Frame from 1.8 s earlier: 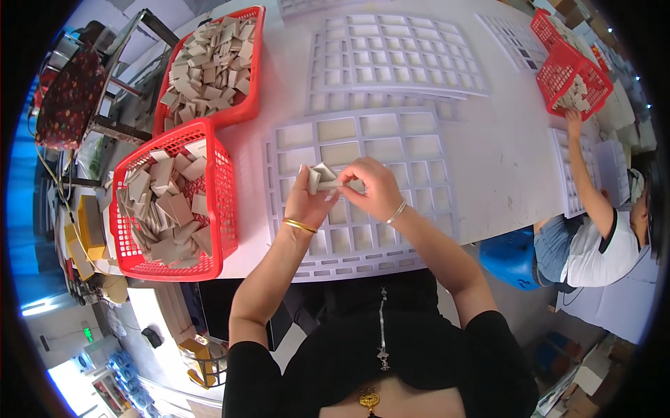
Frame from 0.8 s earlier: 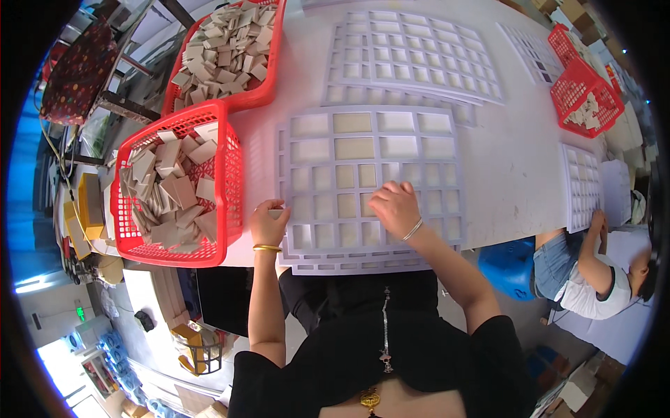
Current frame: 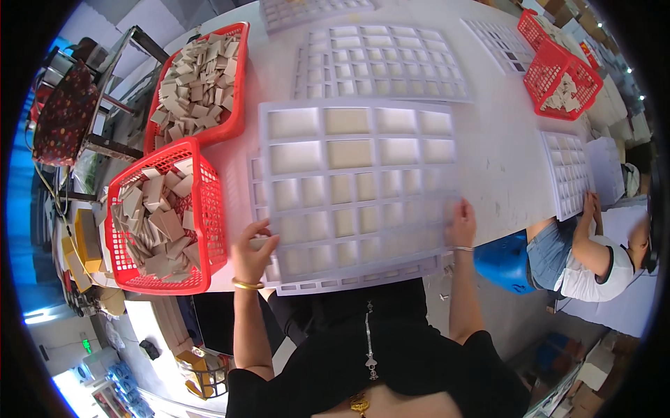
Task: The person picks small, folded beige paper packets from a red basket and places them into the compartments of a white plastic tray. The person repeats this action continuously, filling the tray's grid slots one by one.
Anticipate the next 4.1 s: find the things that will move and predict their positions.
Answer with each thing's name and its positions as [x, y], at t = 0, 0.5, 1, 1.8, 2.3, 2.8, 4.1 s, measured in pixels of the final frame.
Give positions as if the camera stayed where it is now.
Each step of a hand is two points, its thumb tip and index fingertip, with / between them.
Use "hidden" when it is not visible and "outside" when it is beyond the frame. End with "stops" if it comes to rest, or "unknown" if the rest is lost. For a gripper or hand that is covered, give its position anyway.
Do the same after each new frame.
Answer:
white plastic grid tray: [361, 188] [500, 181] [509, 190] [509, 190] hidden hidden hidden
bunch of small beige packets: [260, 242] [394, 211] [327, 222] hidden hidden hidden hidden
left hand: [275, 238]/[268, 221] [399, 196]/[397, 202] [309, 203]/[317, 206] [301, 214]/[308, 206] [170, 211]/[171, 201] [194, 225]/[188, 208] [308, 179]/[310, 174]
right hand: [457, 204]/[458, 200] [525, 186]/[532, 172] [344, 223]/[337, 212] [341, 196]/[341, 189] [333, 205]/[330, 202] [337, 212]/[337, 216] [346, 142]/[351, 132]

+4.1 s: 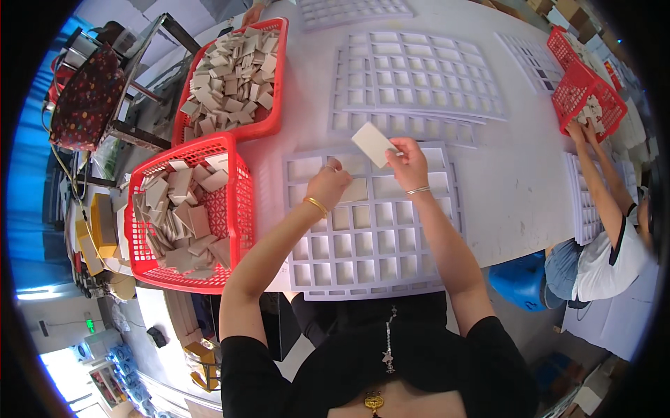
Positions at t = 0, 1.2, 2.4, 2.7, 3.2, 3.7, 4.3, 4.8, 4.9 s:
bunch of small beige packets: hidden hidden [282, 132] [300, 177] [304, 224] [323, 253] [296, 256] [284, 257] [284, 255]
large beige paper packet: [374, 144] [341, 168] [345, 165] stops
small beige paper packet: hidden hidden hidden [326, 190] [367, 241] [360, 246] hidden hidden hidden
left hand: [343, 184]/[346, 180] [211, 113]/[203, 86] [279, 127]/[277, 118] [295, 164]/[298, 160] [310, 214]/[302, 202] [321, 241]/[318, 238] [293, 244]/[290, 241] [289, 251]/[288, 246] [290, 250]/[289, 245]
right hand: [386, 151]/[391, 142] [353, 177]/[352, 177] [325, 145]/[330, 132] [330, 193]/[337, 181] [373, 232]/[369, 223] [364, 241]/[365, 234] [346, 238]/[346, 229] [349, 240]/[346, 235] [344, 248]/[341, 238]

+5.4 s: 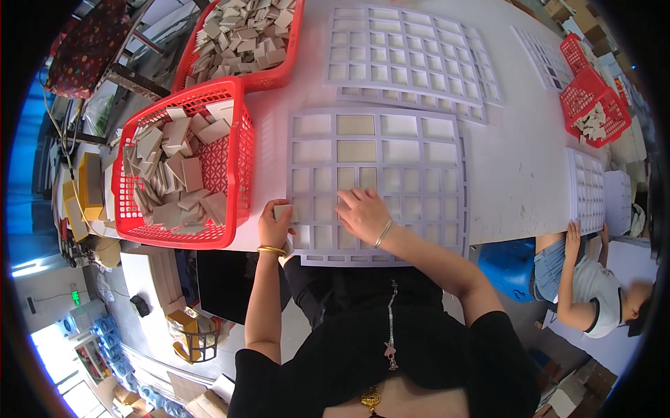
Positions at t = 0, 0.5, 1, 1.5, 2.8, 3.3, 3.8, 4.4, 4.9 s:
white plastic grid tray: [376, 180] [375, 179] [400, 173] [524, 197] [595, 196] hidden hidden hidden hidden
bunch of small beige packets: [283, 212] [276, 216] [291, 229] [456, 203] hidden hidden hidden hidden hidden
small beige paper packet: [345, 207] [359, 211] [359, 211] hidden hidden hidden hidden hidden hidden
small beige paper packet: hidden hidden hidden hidden [406, 193] [391, 190] [383, 193] [381, 195] hidden
left hand: [289, 207]/[287, 203] [285, 212]/[282, 206] [303, 224]/[296, 213] [465, 199]/[463, 194] [359, 188]/[354, 185] [347, 199]/[343, 195] [354, 204]/[353, 194] [351, 206]/[350, 198] [359, 187]/[365, 193]
right hand: [345, 221]/[341, 211] [438, 187]/[460, 170] [479, 202]/[486, 193] [560, 204]/[574, 198] [412, 190]/[412, 184] [400, 185]/[400, 176] [388, 187]/[383, 183] [388, 190]/[383, 186] [370, 208]/[366, 196]

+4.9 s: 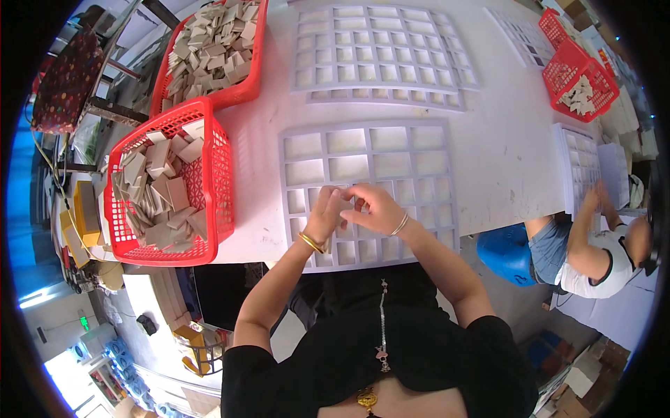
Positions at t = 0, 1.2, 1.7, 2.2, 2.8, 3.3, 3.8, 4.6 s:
large beige paper packet: hidden hidden hidden hidden hidden [180, 195] [347, 202] [351, 169]
large beige paper packet: hidden hidden hidden hidden hidden hidden [351, 199] [418, 150]
left hand: [335, 190]/[344, 195] [336, 213]/[331, 199] [344, 238]/[352, 220] [340, 250]/[347, 233] [205, 220]/[199, 213] [176, 195]/[162, 183] [323, 194]/[327, 193] [335, 185]/[340, 164]
right hand: [348, 210]/[343, 198] [370, 218]/[368, 212] [371, 223]/[367, 214] [374, 236]/[370, 228] [373, 235]/[366, 222] [366, 233]/[358, 218] [365, 201]/[366, 186] [430, 156]/[433, 144]

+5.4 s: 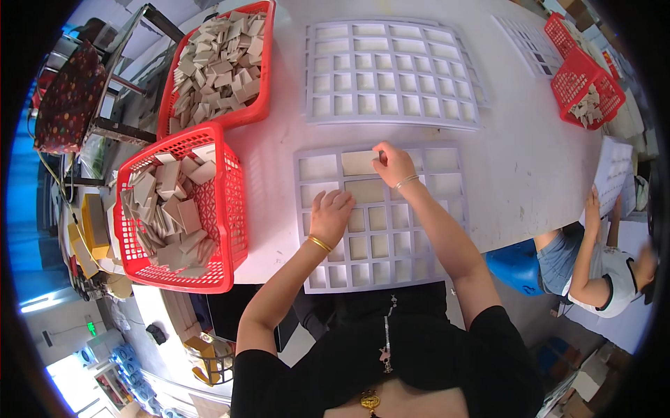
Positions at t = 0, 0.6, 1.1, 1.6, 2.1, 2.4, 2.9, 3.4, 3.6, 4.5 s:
white plastic grid tray: [383, 214] [383, 214] [382, 215] [470, 211] [535, 199] stops
stack of white grid trays: [394, 73] [394, 73] [394, 73] [394, 73] [394, 73] [388, 73] [383, 118] [381, 197] stops
large beige paper packet: [360, 162] [355, 165] [529, 158] stops
left hand: [348, 212]/[353, 199] [346, 212]/[352, 200] [300, 225]/[285, 207] [405, 241]/[401, 214] [339, 173]/[323, 156] [313, 144]/[293, 125] [300, 195]/[287, 179] [306, 289]/[295, 273] [295, 289]/[291, 274] [206, 250]/[194, 242]
right hand: [375, 162]/[376, 151] [359, 172]/[357, 166] [435, 192]/[451, 172] [538, 215]/[549, 212] [498, 174]/[512, 158] [458, 144]/[475, 128] [468, 189]/[476, 173] [488, 257]/[487, 247] [489, 259]/[487, 253] [497, 225]/[497, 220]

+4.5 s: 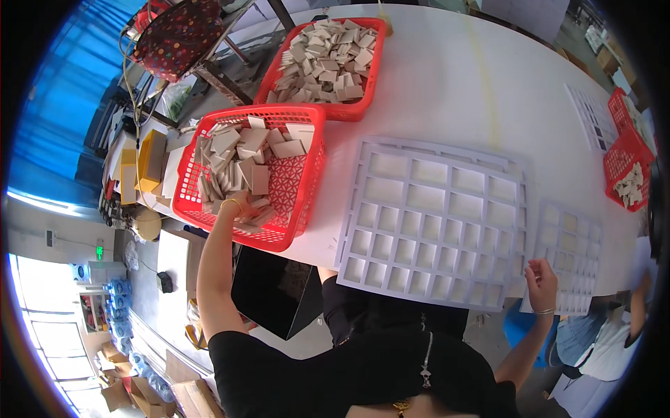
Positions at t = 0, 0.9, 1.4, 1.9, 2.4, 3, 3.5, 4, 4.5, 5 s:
large beige paper packet: hidden [432, 238] [436, 225] [426, 200] [421, 197] stops
large beige paper packet: hidden [447, 236] [462, 220] [494, 189] [448, 167] [429, 170] stops
left hand: [259, 219]/[249, 208] [422, 260]/[426, 233] [435, 241]/[439, 218] [414, 213]/[426, 199] [399, 204]/[404, 200] [397, 214]/[410, 210] [399, 210]/[415, 199] [337, 97]/[341, 78] [338, 98]/[341, 85] [362, 82]/[360, 73]
right hand: [530, 270]/[531, 265] [424, 258]/[433, 217] [446, 242]/[454, 212] [488, 211]/[502, 195] [448, 182]/[458, 166] [433, 185]/[433, 169] [424, 192]/[429, 180] [415, 196]/[427, 183] [419, 200]/[427, 186] [421, 194]/[426, 181]

